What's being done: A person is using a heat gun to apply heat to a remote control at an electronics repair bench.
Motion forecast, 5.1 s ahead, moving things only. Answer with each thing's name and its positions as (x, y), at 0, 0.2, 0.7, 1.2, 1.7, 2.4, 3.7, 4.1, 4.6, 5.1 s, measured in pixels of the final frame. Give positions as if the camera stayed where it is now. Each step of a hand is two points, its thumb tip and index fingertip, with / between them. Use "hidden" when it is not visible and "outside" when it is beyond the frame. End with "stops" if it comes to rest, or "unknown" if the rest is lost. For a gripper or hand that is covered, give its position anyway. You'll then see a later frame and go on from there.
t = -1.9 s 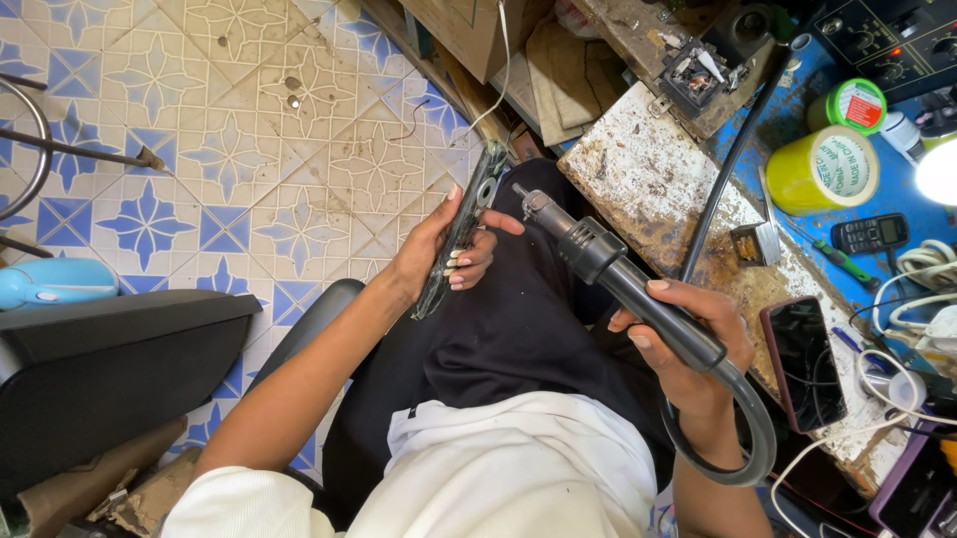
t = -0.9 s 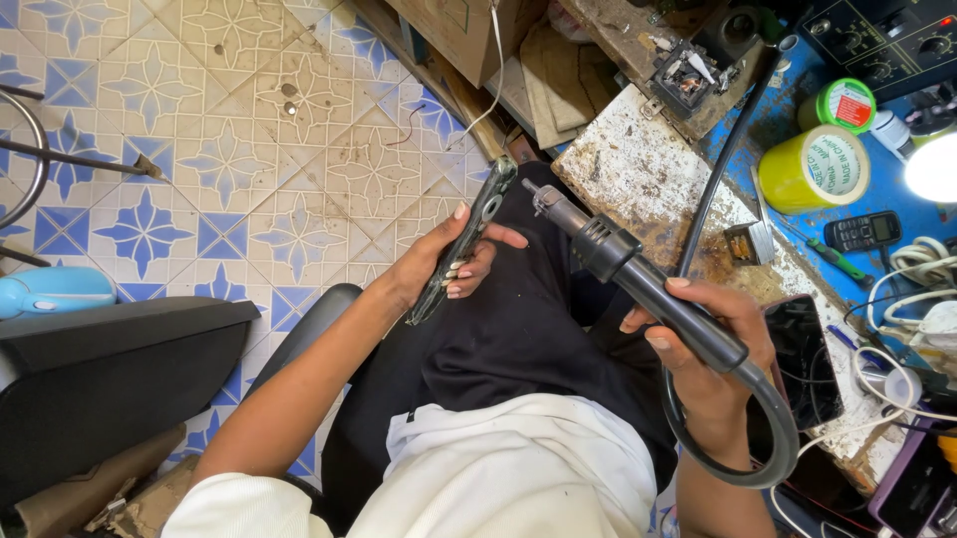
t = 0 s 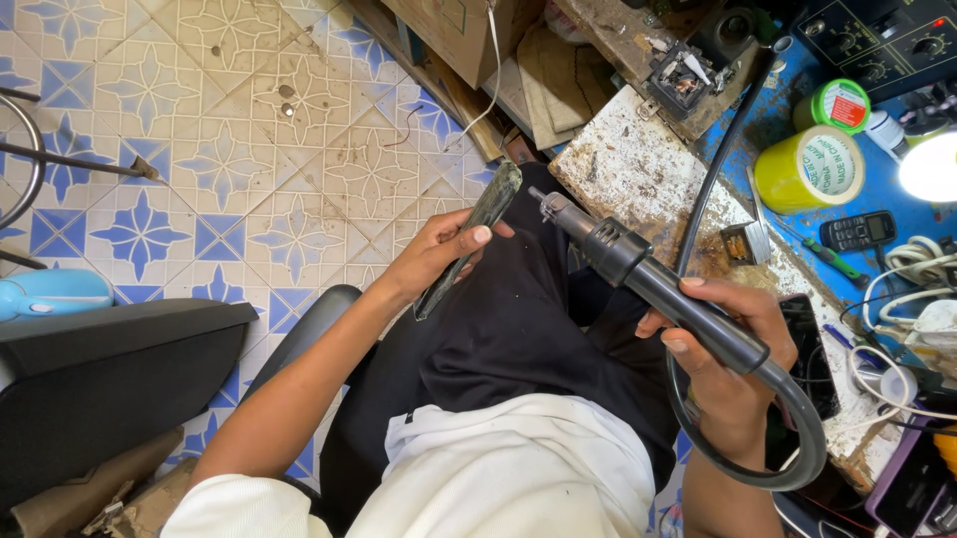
black plastic-wrapped remote control: (468, 241) (467, 241) (464, 240) (466, 235) (464, 240) (463, 246) (447, 251) (441, 256) stops
black heat gun with hose: (644, 276) (648, 276) (652, 277) (654, 272) (650, 273) (662, 263) (657, 264) (647, 266) (639, 264) (634, 259)
left hand: (486, 231)/(509, 237) (485, 228)/(508, 236) (477, 222)/(515, 237) (462, 207)/(512, 216) (459, 208)/(514, 218) (454, 205)/(496, 236) (444, 198)/(455, 260) (444, 197)/(447, 267) (443, 199)/(450, 269) (458, 221)/(441, 271)
right hand: (670, 335)/(693, 289) (672, 336)/(697, 288) (680, 337)/(700, 291) (680, 331)/(700, 285) (676, 330)/(697, 285) (699, 320)/(710, 273) (707, 322)/(709, 272) (701, 327)/(703, 274) (687, 321)/(690, 271) (683, 314)/(685, 265)

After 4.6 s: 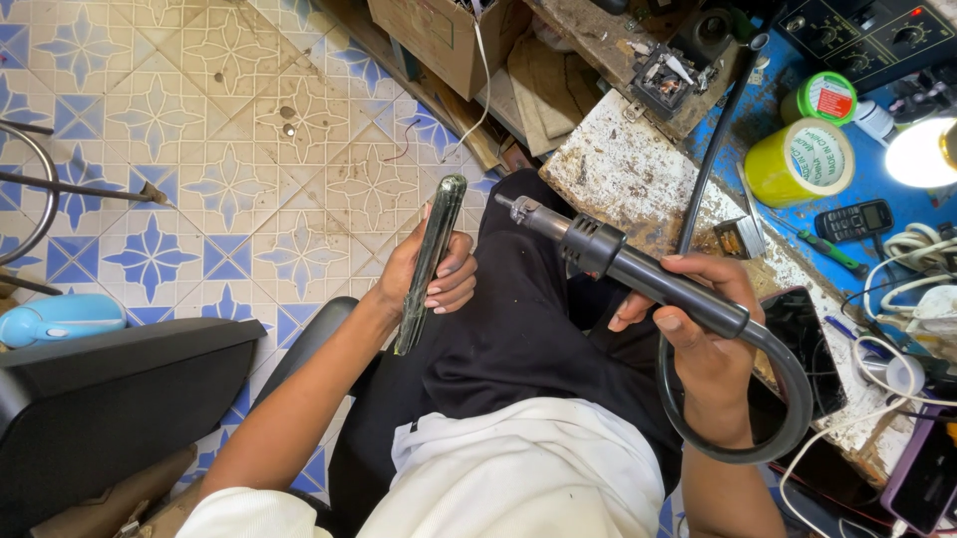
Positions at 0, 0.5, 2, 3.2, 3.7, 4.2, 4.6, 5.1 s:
black plastic-wrapped remote control: (429, 265) (426, 266) (401, 237) (411, 242) (417, 245) (421, 250) stops
black heat gun with hose: (619, 262) (615, 257) (543, 316) (540, 306) (550, 294) (559, 284) (556, 289) (567, 272)
left hand: (429, 208)/(439, 275) (445, 229)/(431, 277) (361, 181)/(447, 191) (373, 184)/(462, 198) (380, 186)/(472, 198) (383, 189)/(479, 199) (383, 189)/(480, 197) (392, 191)/(488, 200)
right hand: (666, 315)/(670, 267) (663, 308)/(666, 261) (565, 356)/(564, 310) (564, 341)/(563, 296) (579, 332)/(580, 288) (591, 326)/(593, 279) (584, 330)/(588, 286) (597, 319)/(603, 271)

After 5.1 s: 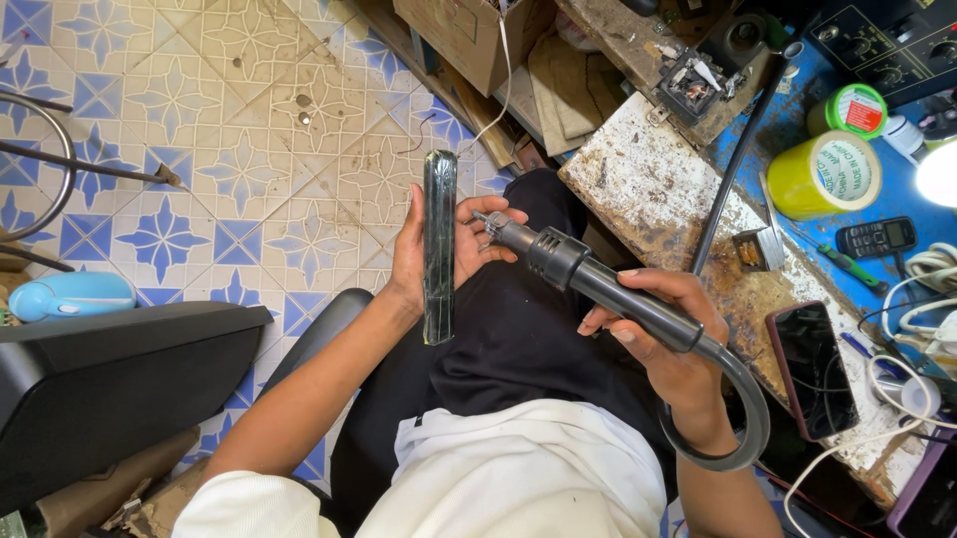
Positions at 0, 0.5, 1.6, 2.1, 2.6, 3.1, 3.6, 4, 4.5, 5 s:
black plastic-wrapped remote control: (440, 247) (441, 248) (447, 253) (445, 252) (439, 247) (436, 243) (431, 239) (427, 237) (423, 233) (416, 216)
black heat gun with hose: (586, 275) (577, 279) (591, 258) (586, 264) (576, 280) (566, 294) (559, 308) (554, 327) (550, 345) (561, 334)
left hand: (411, 185)/(506, 199) (412, 184)/(508, 200) (418, 188)/(502, 214) (416, 186)/(517, 193) (404, 183)/(509, 185) (398, 180)/(504, 181) (392, 178)/(496, 177) (390, 175)/(492, 171) (384, 174)/(483, 166) (376, 178)/(427, 178)
right hand: (615, 325)/(623, 276) (607, 324)/(613, 277) (623, 307)/(633, 261) (613, 305)/(620, 264) (605, 320)/(607, 278) (592, 331)/(593, 290) (585, 346)/(583, 303) (581, 364)/(573, 322) (582, 377)/(567, 337) (589, 371)/(576, 326)

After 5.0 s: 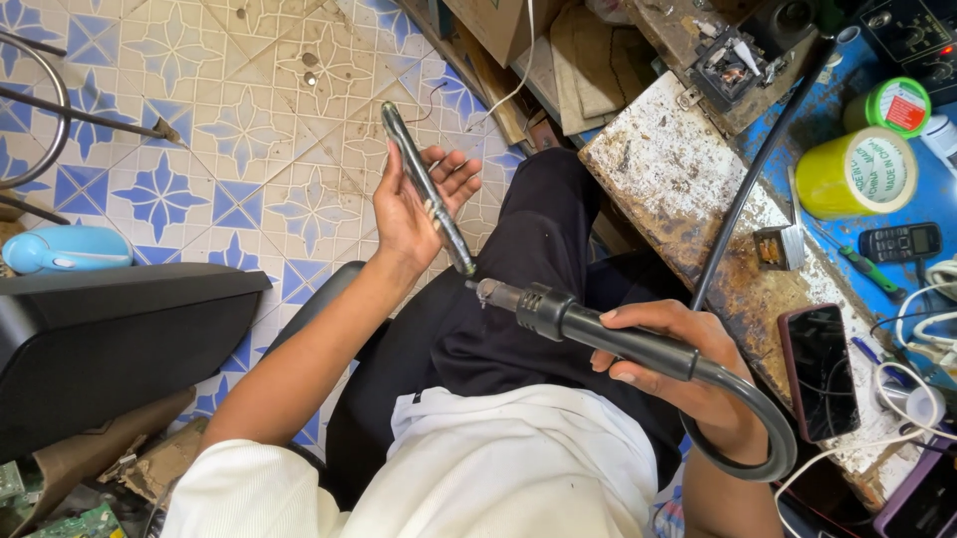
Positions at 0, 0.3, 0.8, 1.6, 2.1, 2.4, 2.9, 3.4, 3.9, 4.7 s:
black plastic-wrapped remote control: (428, 190) (429, 187) (425, 185) (440, 177) (440, 175) (448, 181) (470, 195) (485, 208) (488, 212) (494, 196)
black heat gun with hose: (577, 324) (595, 307) (596, 299) (591, 302) (591, 299) (592, 293) (602, 280) (618, 269) (624, 264) (630, 257)
left hand: (388, 146)/(441, 150) (397, 149)/(430, 143) (390, 149)/(423, 141) (405, 143)/(459, 131) (403, 143)/(459, 132) (414, 145)/(470, 141) (444, 159)/(487, 155) (469, 174)/(499, 174) (477, 179)/(503, 183) (487, 186)/(500, 180)
right hand: (605, 364)/(595, 317) (630, 357)/(629, 305) (627, 349)/(629, 300) (621, 355)/(620, 306) (616, 352)/(613, 302) (620, 348)/(620, 297) (629, 340)/(634, 290) (641, 334)/(651, 285) (646, 331)/(658, 279) (646, 322)/(660, 268)

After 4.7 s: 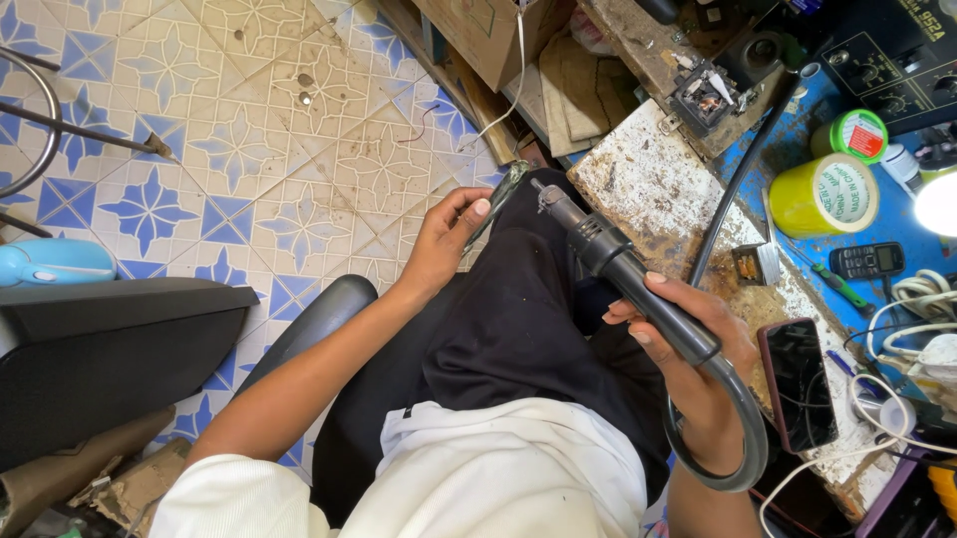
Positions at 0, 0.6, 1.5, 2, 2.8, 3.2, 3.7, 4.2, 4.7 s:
black plastic-wrapped remote control: (490, 212) (482, 235) (442, 212) (425, 202) (426, 198) (423, 196) (420, 198) (422, 216) (432, 226)
black heat gun with hose: (622, 269) (638, 267) (604, 327) (573, 334) (566, 328) (550, 337) (565, 324) (577, 320) (578, 321)
left hand: (484, 203)/(496, 198) (471, 197)/(504, 216) (426, 175)/(438, 178) (381, 162)/(439, 157) (384, 159)/(442, 155) (380, 160)/(435, 156) (375, 163)/(431, 157) (388, 160)/(435, 199) (422, 160)/(471, 204)
right hand: (638, 331)/(650, 280) (660, 325)/(674, 276) (636, 383)/(632, 332) (602, 387)/(593, 337) (589, 380)/(582, 332) (574, 388)/(562, 339) (586, 379)/(579, 330) (601, 379)/(598, 327) (604, 383)/(601, 330)

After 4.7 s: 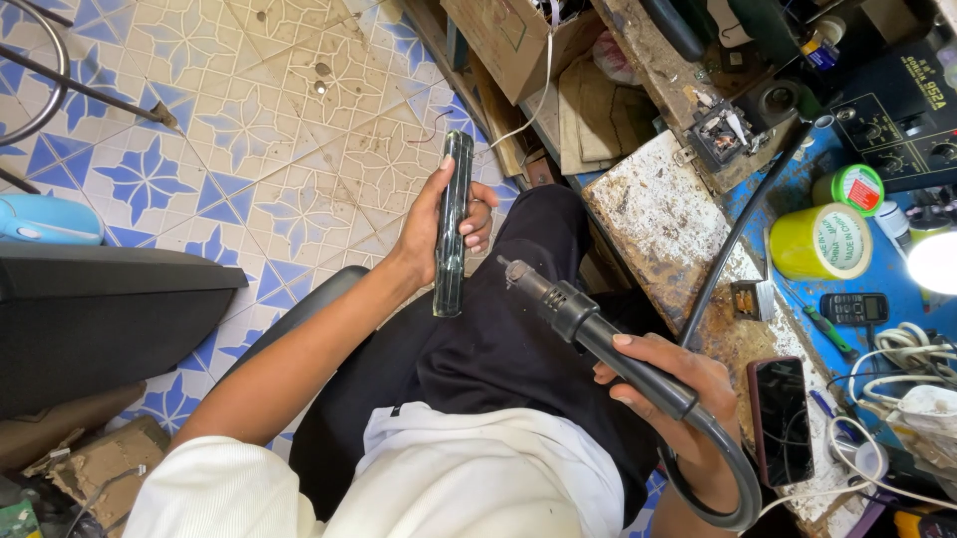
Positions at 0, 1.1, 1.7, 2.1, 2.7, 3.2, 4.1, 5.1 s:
black plastic-wrapped remote control: (453, 224) (474, 232) (474, 231) (479, 235) (484, 250) (486, 253) (455, 247) (461, 245)
black heat gun with hose: (595, 332) (583, 329) (593, 319) (604, 309) (634, 285) (641, 284) (634, 305) (594, 300)
left hand: (451, 158)/(494, 207) (470, 173)/(520, 185) (468, 172)/(520, 183) (476, 178)/(527, 194) (488, 190)/(536, 221) (494, 194)/(539, 227) (464, 171)/(485, 208) (446, 163)/(502, 182)
right hand: (616, 395)/(618, 342) (606, 389)/(602, 332) (616, 383)/(615, 325) (625, 366)/(626, 313) (656, 355)/(666, 299) (662, 352)/(672, 298) (666, 371)/(664, 317) (619, 363)/(617, 307)

